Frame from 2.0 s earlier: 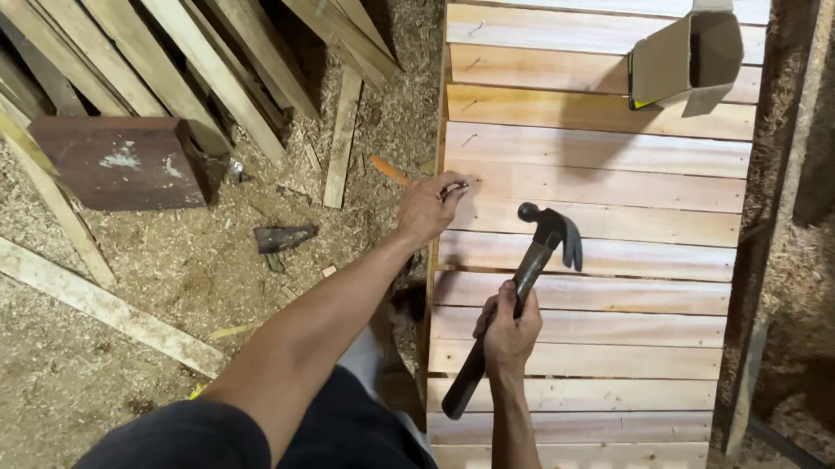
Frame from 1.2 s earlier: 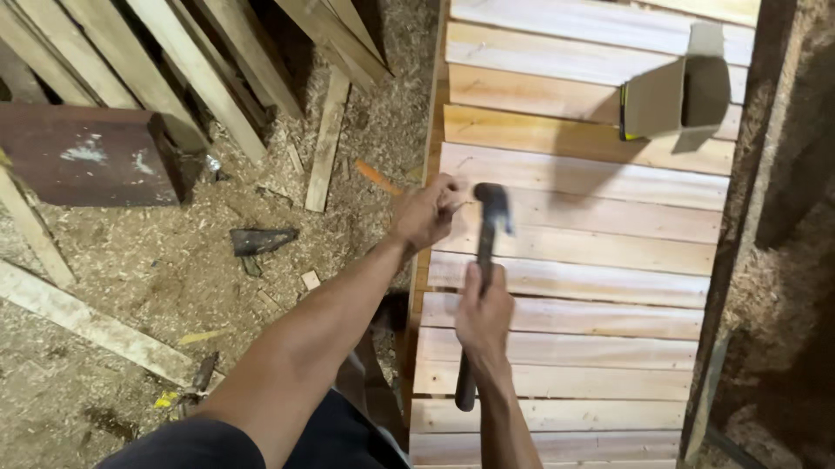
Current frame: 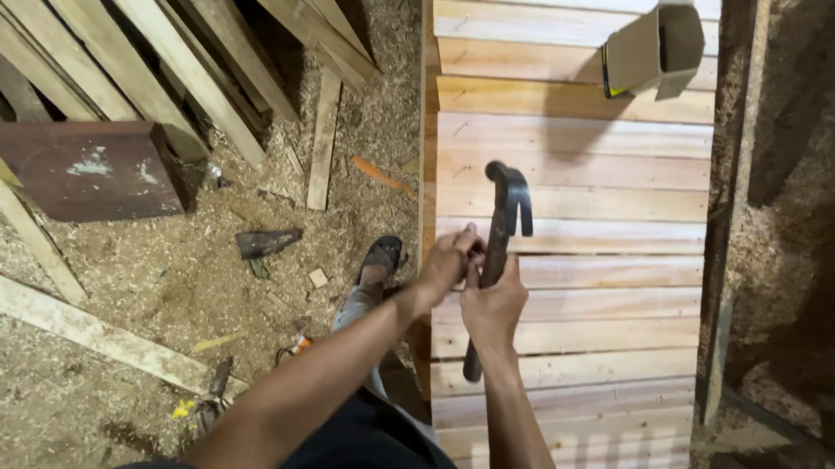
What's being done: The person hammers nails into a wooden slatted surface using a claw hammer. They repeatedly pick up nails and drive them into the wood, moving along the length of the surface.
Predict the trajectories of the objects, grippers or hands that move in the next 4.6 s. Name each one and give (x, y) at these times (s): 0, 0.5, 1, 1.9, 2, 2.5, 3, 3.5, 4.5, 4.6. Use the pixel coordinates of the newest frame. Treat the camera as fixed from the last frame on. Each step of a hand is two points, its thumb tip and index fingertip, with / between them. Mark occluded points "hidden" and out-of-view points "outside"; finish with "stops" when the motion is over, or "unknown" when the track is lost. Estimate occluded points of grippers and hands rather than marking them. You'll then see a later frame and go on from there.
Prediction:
black claw hammer: (498, 237) (521, 239) (517, 243) (501, 212) (501, 204) (501, 232) (554, 309) (496, 282) (498, 279) (498, 287)
handful of nails: hidden (453, 265) (447, 201) hidden hidden hidden (455, 304) (438, 229) hidden hidden
steel nail: hidden (469, 258) (463, 197) (459, 201) stops
steel nail: hidden hidden hidden hidden hidden hidden (477, 291) (453, 223) (452, 234) (452, 236)
left hand: (469, 228)/(485, 254) (466, 262)/(468, 254) (458, 197)/(466, 191) (460, 188)/(477, 188) (455, 184)/(483, 195) (479, 218)/(483, 249) (479, 300)/(478, 294) (446, 228)/(457, 221) (452, 243)/(467, 237) (467, 265)/(484, 265)
right hand: (471, 265)/(482, 260) (478, 253)/(495, 254) (494, 260)/(492, 273) (469, 228)/(479, 226) (466, 222)/(480, 214) (475, 249)/(487, 247) (495, 303)/(511, 312) (480, 296)/(468, 304) (458, 295)/(466, 300) (460, 306)/(474, 297)

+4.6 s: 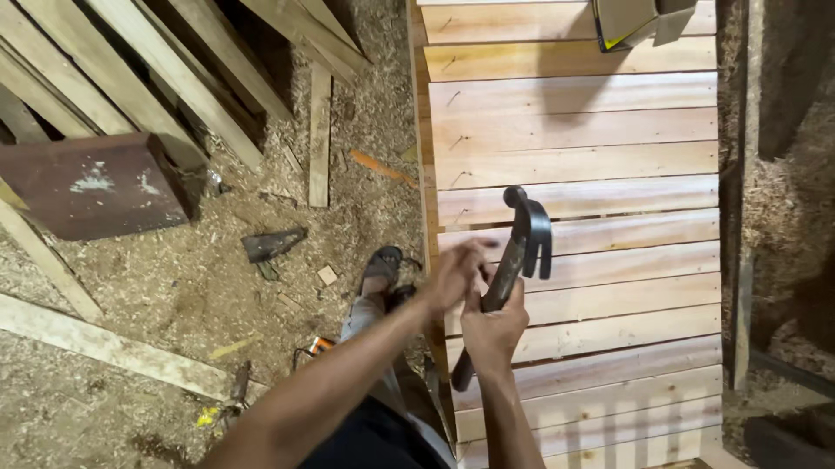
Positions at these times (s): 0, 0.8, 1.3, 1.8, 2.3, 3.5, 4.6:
black claw hammer: (510, 261) (529, 286) (536, 290) (507, 316) (503, 315) (520, 333) (493, 364)
handful of nails: hidden hidden hidden (457, 259) hidden hidden (450, 297)
steel nail: hidden (476, 287) (473, 286) (466, 252) hidden (449, 279) (449, 279)
steel nail: hidden hidden hidden hidden hidden (459, 328) (459, 290)
left hand: (475, 243)/(493, 242) (473, 290)/(469, 295) (475, 290)/(477, 283) (465, 259)/(466, 257) (461, 255)/(463, 235) (462, 345)/(465, 334) (464, 303)/(465, 290)
right hand: (472, 284)/(487, 274) (490, 298)/(505, 296) (491, 295)/(503, 295) (495, 338)/(486, 347) (481, 337)/(474, 334) (472, 345)/(499, 350) (478, 378)/(473, 376)

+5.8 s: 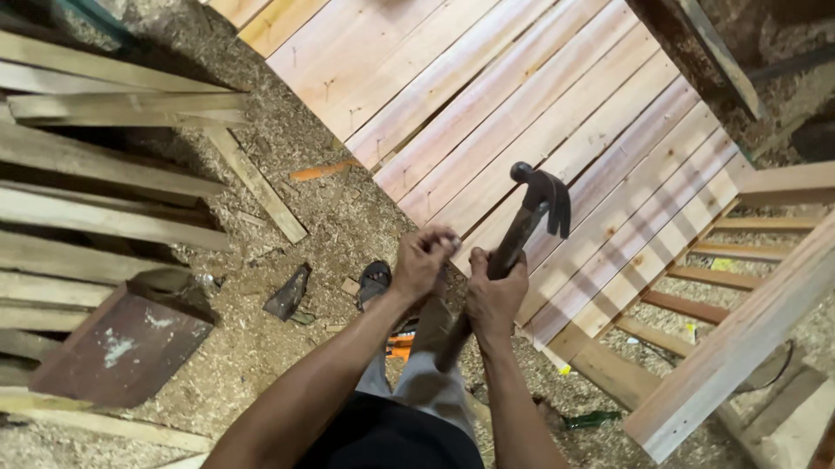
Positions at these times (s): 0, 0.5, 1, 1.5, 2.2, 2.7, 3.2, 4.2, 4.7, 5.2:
black claw hammer: (517, 234) (504, 277) (500, 280) (502, 267) (532, 278) (530, 303) (499, 308) (542, 307) (571, 316) (557, 343)
steel nail: (450, 244) (451, 226) stops
steel nail: hidden hidden hidden hidden (480, 278) (475, 249) stops
steel nail: hidden hidden hidden hidden hidden hidden hidden hidden (512, 320) (517, 289)
left hand: (452, 242)/(455, 240) (460, 233)/(456, 222) (460, 224)/(457, 221) (474, 253)/(491, 252) (480, 283)/(482, 280) (484, 253)/(480, 250) (482, 251)/(481, 249) (511, 286)/(516, 299) (513, 321)/(515, 313) (514, 285)/(515, 283)
right hand: (477, 249)/(489, 255) (493, 296)/(488, 296) (483, 298)/(478, 293) (475, 282)/(489, 276) (494, 287)/(506, 286) (504, 306)/(505, 318) (491, 317)/(494, 317) (513, 315)/(526, 313) (528, 324)/(541, 324) (528, 345)/(534, 349)

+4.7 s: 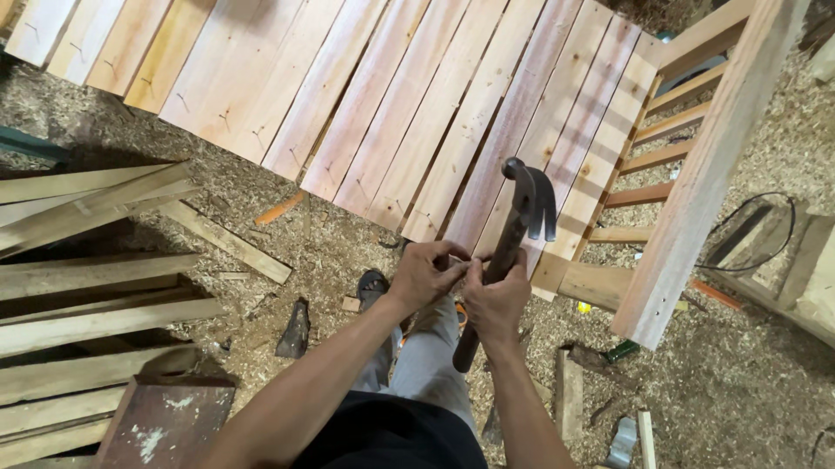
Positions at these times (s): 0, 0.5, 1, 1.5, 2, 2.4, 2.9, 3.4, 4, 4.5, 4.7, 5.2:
black claw hammer: (511, 234) (515, 268) (483, 276) (500, 267) (518, 265) (559, 279) (542, 303) (531, 305) (546, 286) (543, 287) (550, 285) (573, 288)
steel nail: (462, 262) (464, 235) (459, 230) (463, 236) (466, 242) stops
steel nail: hidden hidden hidden hidden hidden (501, 279) (497, 252) (496, 248) (501, 259) stops
left hand: (465, 263)/(466, 255) (462, 231)/(464, 230) (460, 235)/(464, 224) (451, 223)/(464, 225) (485, 263)/(493, 278) (496, 280)/(500, 277) (496, 251)/(498, 249) (494, 257)/(500, 249) (513, 270)/(535, 279) (515, 269)/(537, 292) (520, 273)/(530, 295) (515, 286)/(520, 295)
right hand: (475, 258)/(488, 254) (487, 280)/(498, 282) (480, 286)/(481, 293) (477, 281)/(486, 282) (492, 281)/(503, 276) (517, 278)/(533, 278) (526, 314)/(518, 323) (515, 322)/(511, 323) (514, 303)/(530, 296) (515, 306)/(530, 300) (523, 300)/(534, 298) (530, 299)/(537, 304)

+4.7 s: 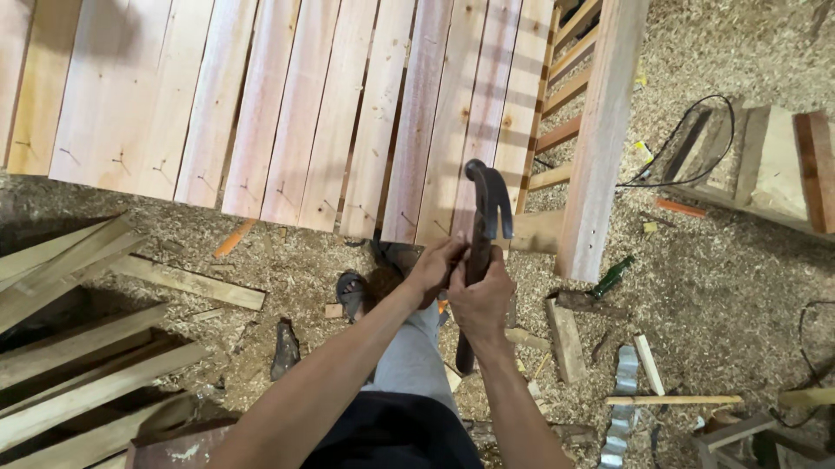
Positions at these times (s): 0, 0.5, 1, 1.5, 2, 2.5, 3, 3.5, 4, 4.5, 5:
black claw hammer: (481, 238) (505, 236) (507, 234) (513, 260) (500, 268) (502, 236) (387, 33) outside outside outside outside
steel nail: hidden (466, 251) (469, 248) (469, 221) (469, 219) hidden hidden hidden hidden hidden hidden
left hand: (458, 234)/(474, 253) (460, 248)/(467, 255) (465, 257)/(468, 248) (469, 224)/(471, 219) (464, 237)/(466, 217) (457, 199)/(456, 205) (294, 76)/(311, 72) outside outside outside outside
right hand: (459, 260)/(470, 255) (467, 257)/(476, 260) (477, 249)/(490, 253) (496, 275)/(491, 287) (491, 287)/(487, 300) (499, 253)/(490, 270) (393, 50)/(390, 84) outside outside outside outside

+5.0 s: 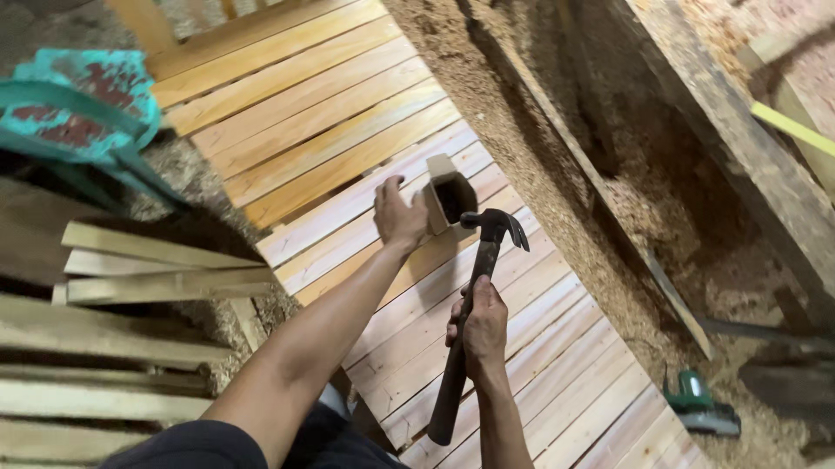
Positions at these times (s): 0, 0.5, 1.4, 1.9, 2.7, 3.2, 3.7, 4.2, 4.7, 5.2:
black claw hammer: (484, 264) (386, 201) (232, 84) (224, 62) (186, 24) outside (207, 38) (214, 63) (204, 49) outside
left hand: (418, 192)/(402, 179) (273, 172)/(246, 165) (144, 51)/(157, 65) (153, 58)/(165, 69) (158, 59)/(172, 72) (166, 62)/(167, 78) (168, 76)/(176, 86) (162, 72)/(166, 87) (166, 73)/(177, 90) (178, 82)/(184, 96)
right hand: (486, 276)/(465, 292) (382, 216)/(378, 235) (230, 93)/(230, 111) (223, 70)/(221, 89) (181, 44)/(186, 51) (146, 8)/(159, 24) (202, 55)/(206, 70) (209, 75)/(214, 92) (200, 62)/(206, 79) (142, 0)/(163, 28)

